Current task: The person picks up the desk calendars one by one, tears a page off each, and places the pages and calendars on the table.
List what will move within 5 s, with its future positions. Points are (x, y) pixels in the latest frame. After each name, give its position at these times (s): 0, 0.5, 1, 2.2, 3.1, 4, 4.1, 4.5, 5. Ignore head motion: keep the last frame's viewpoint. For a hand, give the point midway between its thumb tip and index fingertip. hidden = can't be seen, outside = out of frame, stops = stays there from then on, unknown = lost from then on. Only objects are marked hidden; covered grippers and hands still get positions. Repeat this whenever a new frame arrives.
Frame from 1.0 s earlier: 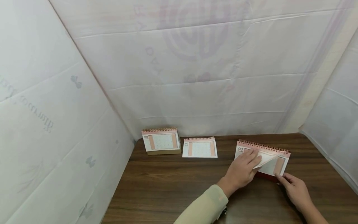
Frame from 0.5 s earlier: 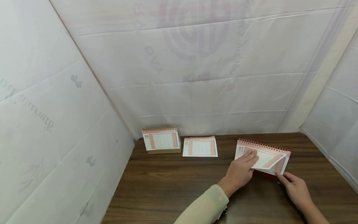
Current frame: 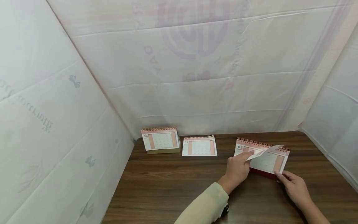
pink and white July calendar page: (259, 152) (259, 149) (256, 147) (252, 144) (246, 143) (259, 151) (259, 154) (260, 162) (260, 155)
left hand: (250, 154) (248, 154) (243, 157) (243, 152) (239, 151) (247, 157) (247, 159) (238, 158) (239, 157)

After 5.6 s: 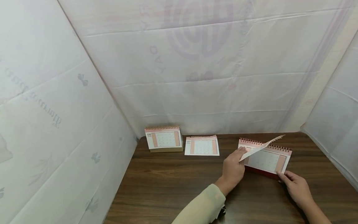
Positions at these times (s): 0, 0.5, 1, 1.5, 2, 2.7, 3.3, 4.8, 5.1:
pink and white July calendar page: (259, 148) (257, 141) (253, 137) (248, 136) (244, 135) (244, 134) (241, 134) (240, 133) (238, 132)
left hand: (242, 153) (241, 149) (239, 150) (237, 148) (236, 149) (236, 149) (235, 147) stops

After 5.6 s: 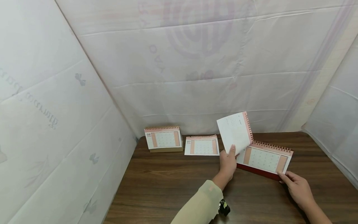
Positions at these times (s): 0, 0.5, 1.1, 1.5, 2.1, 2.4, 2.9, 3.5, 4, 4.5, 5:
desk calendar with red base: (265, 159) (265, 159) (265, 159) (265, 159) (265, 158) (265, 163) (266, 168) (265, 159) stops
pink and white July calendar page: (235, 132) (233, 132) (229, 135) (227, 135) (249, 135) (263, 150) (268, 153) (254, 133) (244, 125) (227, 124) (222, 127)
left hand: (232, 146) (231, 146) (228, 145) (228, 145) (238, 152) (241, 151) (244, 148) (238, 144) (234, 140) (227, 137) (225, 140)

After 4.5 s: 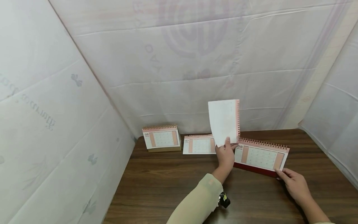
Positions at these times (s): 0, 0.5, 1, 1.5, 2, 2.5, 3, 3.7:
desk calendar with red base: (261, 156) (262, 156) (262, 157) (262, 156) (261, 157) (261, 156) (262, 157) (274, 155)
pink and white July calendar page: (224, 123) (219, 126) (219, 125) (225, 124) (222, 125) (217, 128) (226, 144) (222, 148)
left hand: (224, 136) (222, 138) (225, 138) (225, 137) (222, 139) (216, 145) (210, 149) (209, 155)
right hand: (273, 172) (272, 171) (273, 172) (273, 171) (273, 172) (273, 172) (274, 170) (289, 164)

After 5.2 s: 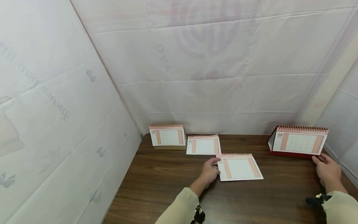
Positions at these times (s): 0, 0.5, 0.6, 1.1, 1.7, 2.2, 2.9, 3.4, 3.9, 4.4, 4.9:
pink and white July calendar page: (239, 167) (240, 166) (239, 166) (244, 167) (247, 166) (248, 160) (242, 149) (241, 146) (240, 147) (240, 147) hidden
left hand: (216, 167) (216, 166) (216, 166) (219, 165) (222, 166) (226, 165) (222, 157) stops

